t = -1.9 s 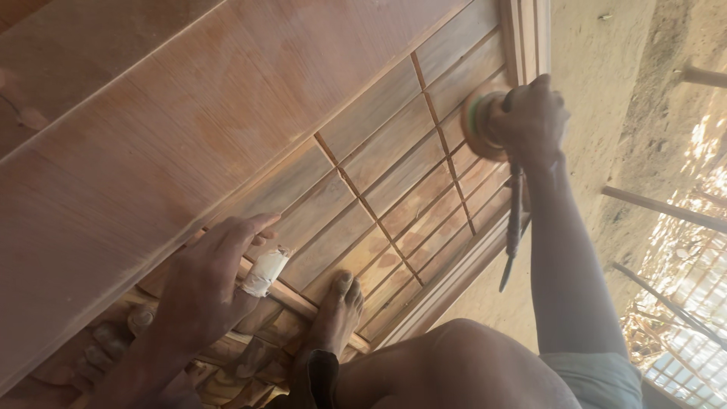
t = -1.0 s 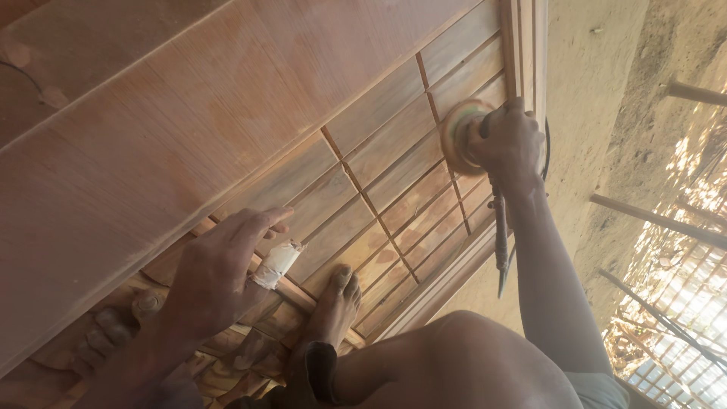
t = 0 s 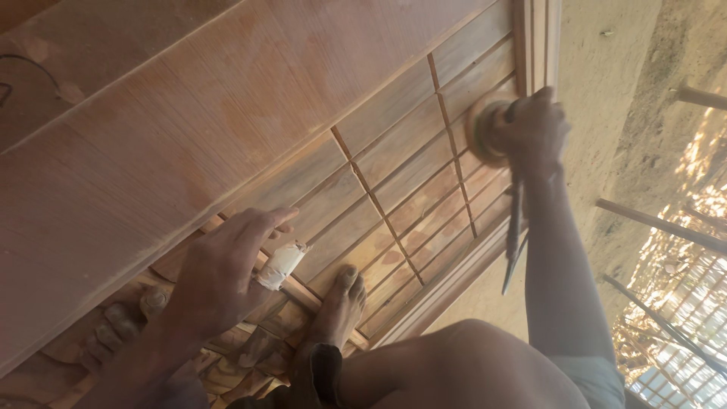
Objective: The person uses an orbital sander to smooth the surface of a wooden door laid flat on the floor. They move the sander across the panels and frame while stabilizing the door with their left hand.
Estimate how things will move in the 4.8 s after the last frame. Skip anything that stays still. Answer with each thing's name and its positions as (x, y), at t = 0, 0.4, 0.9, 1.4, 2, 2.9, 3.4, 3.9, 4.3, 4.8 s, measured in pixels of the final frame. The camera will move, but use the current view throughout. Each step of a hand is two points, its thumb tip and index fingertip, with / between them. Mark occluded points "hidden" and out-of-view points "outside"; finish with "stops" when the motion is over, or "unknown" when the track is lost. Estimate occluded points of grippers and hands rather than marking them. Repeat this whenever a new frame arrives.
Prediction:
orbital sander with round orange pad and air hose: (500, 131) (515, 117) (446, 169) (463, 156) (337, 257) (361, 197) (419, 156) (408, 190) (443, 151) (312, 249)
left hand: (286, 265)/(291, 210) (274, 256)/(278, 202) (297, 268)/(300, 218) (293, 292)/(300, 241) (271, 285)/(278, 234) (191, 287)/(141, 264) (201, 265)/(167, 226) (304, 306)/(327, 268) (294, 314)/(314, 274) (148, 288)/(87, 295)
right hand: (501, 117)/(535, 108) (517, 102)/(551, 100) (443, 172)/(472, 148) (462, 148)/(494, 134) (323, 275)/(354, 232) (345, 210)/(382, 185) (419, 153)/(447, 147) (401, 183)/(428, 177) (442, 143)/(472, 141) (293, 273)/(313, 237)

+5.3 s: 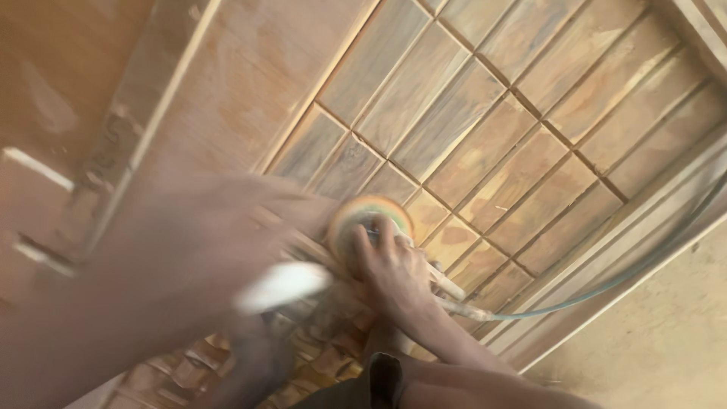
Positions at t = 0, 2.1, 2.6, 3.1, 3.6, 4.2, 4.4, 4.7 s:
orbital sander with round orange pad and air hose: (373, 235) (528, 53) (535, 52) (523, 30) (454, 84) (485, 115) (558, 41) outside
left hand: (293, 267)/(282, 216) (316, 60)/(271, 6) (322, 60)/(288, 9) (313, 64)/(284, 1) (316, 56)/(290, 14) (313, 51)/(289, 12) (316, 49)/(291, 8) (317, 45)/(292, 5)
right hand: (369, 270)/(364, 230) (517, 29)/(541, 37) (513, 44)/(567, 9) (509, 16)/outside (433, 80)/(480, 45) (460, 130)/(509, 94) (547, 19)/outside outside

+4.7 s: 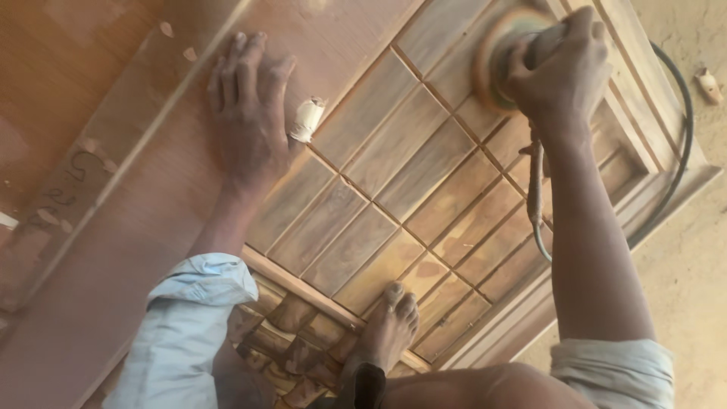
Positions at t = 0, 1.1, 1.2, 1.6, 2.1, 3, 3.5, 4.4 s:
orbital sander with round orange pad and air hose: (527, 59) (392, 217) (351, 257) (445, 162) (444, 173) (513, 63) (525, 69) (529, 79)
left hand: (308, 98)/(287, 61) (305, 109)/(284, 69) (303, 112)/(281, 74) (302, 113)/(279, 78) (302, 114)/(280, 85) (301, 113)/(280, 77) (303, 111)/(280, 76) (307, 110)/(280, 76)
right hand: (525, 49)/(565, 22) (378, 237)/(393, 207) (337, 285)/(343, 251) (430, 177)/(467, 144) (430, 179)/(459, 160) (507, 57)/(558, 20) (522, 53)/(569, 27) (522, 62)/(569, 34)

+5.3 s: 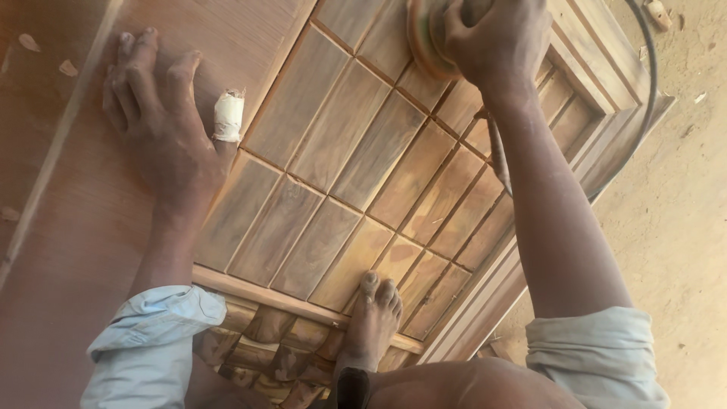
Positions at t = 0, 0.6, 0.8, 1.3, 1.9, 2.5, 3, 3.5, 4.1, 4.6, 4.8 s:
orbital sander with round orange pad and air hose: (457, 25) (465, 27) (458, 70) (374, 172) (473, 30) (324, 236) (353, 207) (481, 47) stops
right hand: (456, 10)/outside (460, 7)/outside (441, 54)/(486, 19) (353, 199)/(383, 149) (470, 23)/outside (328, 276)/(324, 224) (341, 238)/(359, 191) (473, 31)/(521, 11) (480, 42)/(524, 25) (473, 40)/(518, 20) (480, 40)/(526, 24)

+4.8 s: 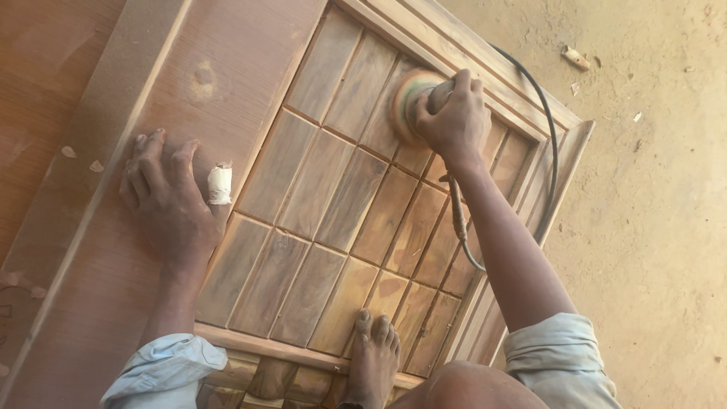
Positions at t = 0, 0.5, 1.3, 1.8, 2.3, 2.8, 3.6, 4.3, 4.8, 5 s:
orbital sander with round orange pad and air hose: (426, 106) (410, 99) (376, 140) (415, 97) (400, 192) (340, 310) (371, 268) (351, 288) (370, 286) (341, 320)
left hand: (224, 171)/(193, 150) (222, 171)/(192, 151) (215, 172)/(187, 156) (217, 169)/(189, 152) (218, 160)/(190, 135) (306, 216)/(292, 188) (414, 273)/(416, 261) (384, 290)/(385, 279) (405, 293)/(401, 284) (372, 330)/(367, 317)
right hand: (422, 97)/(454, 81) (401, 92)/(435, 69) (363, 143)/(394, 112) (408, 85)/(440, 67) (393, 194)/(413, 174) (334, 327)/(339, 298) (374, 297)/(381, 266) (349, 317)/(356, 298) (373, 320)/(372, 299) (360, 350)/(352, 328)

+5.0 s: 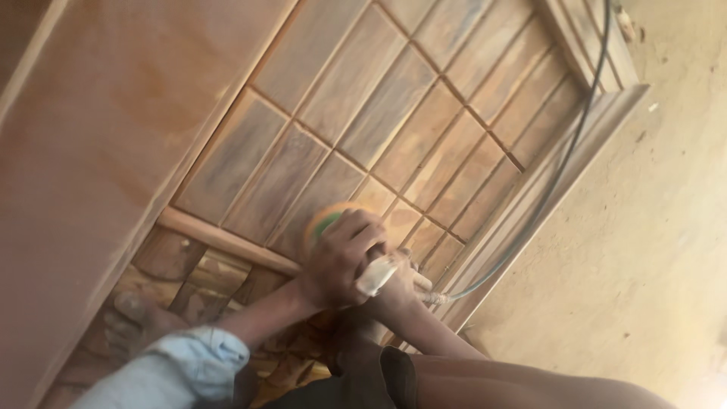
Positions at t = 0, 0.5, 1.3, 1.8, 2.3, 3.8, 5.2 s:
orbital sander with round orange pad and air hose: (345, 244) (372, 177) (512, 74) (482, 96) (465, 78) (505, 51) (510, 69)
left hand: (386, 257)/(382, 243) (417, 178)/(418, 164) (332, 189)/(328, 123) (332, 220)/(335, 164) (349, 216)/(343, 160) (333, 258)/(331, 199) (236, 136)/(222, 70)
right hand: (353, 277)/(349, 255) (356, 201)/(368, 178) (508, 62)/(549, 55) (475, 88)/(516, 78) (456, 74)/(497, 61) (506, 47)/(546, 32) (506, 56)/(551, 41)

